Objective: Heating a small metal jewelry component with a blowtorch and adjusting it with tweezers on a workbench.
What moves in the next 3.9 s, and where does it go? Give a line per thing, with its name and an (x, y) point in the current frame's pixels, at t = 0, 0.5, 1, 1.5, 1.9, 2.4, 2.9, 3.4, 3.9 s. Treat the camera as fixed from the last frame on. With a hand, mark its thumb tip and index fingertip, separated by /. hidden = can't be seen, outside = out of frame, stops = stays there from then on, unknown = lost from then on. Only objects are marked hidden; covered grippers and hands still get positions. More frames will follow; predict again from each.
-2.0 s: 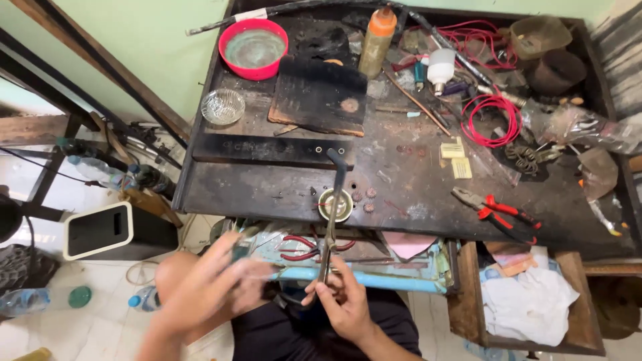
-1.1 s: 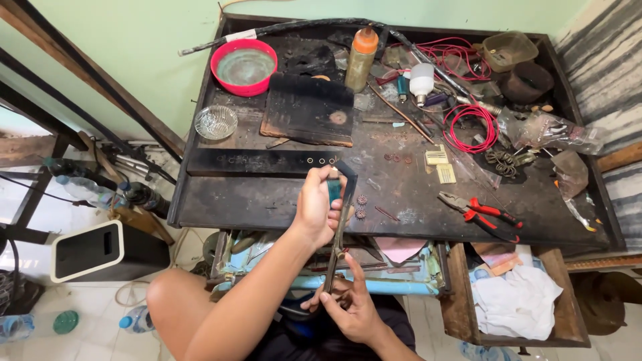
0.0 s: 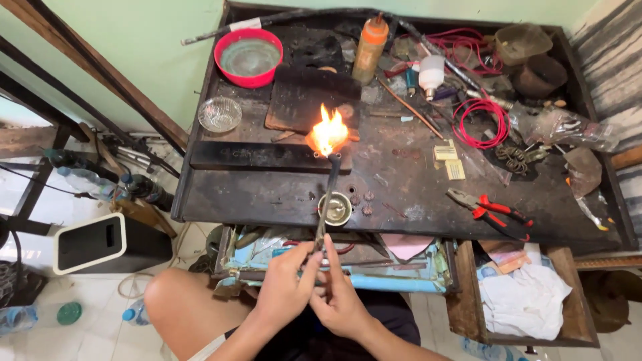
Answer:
metal blowtorch: (322, 223) (305, 213) (292, 212) (291, 207) stops
left hand: (320, 258)/(322, 254) (295, 247)/(296, 224) (288, 244)/(289, 220) stops
right hand: (310, 290)/(329, 236) (408, 210)/(408, 204) (412, 200)/(414, 194) (411, 201)/(414, 195) (409, 202)/(411, 197) stops

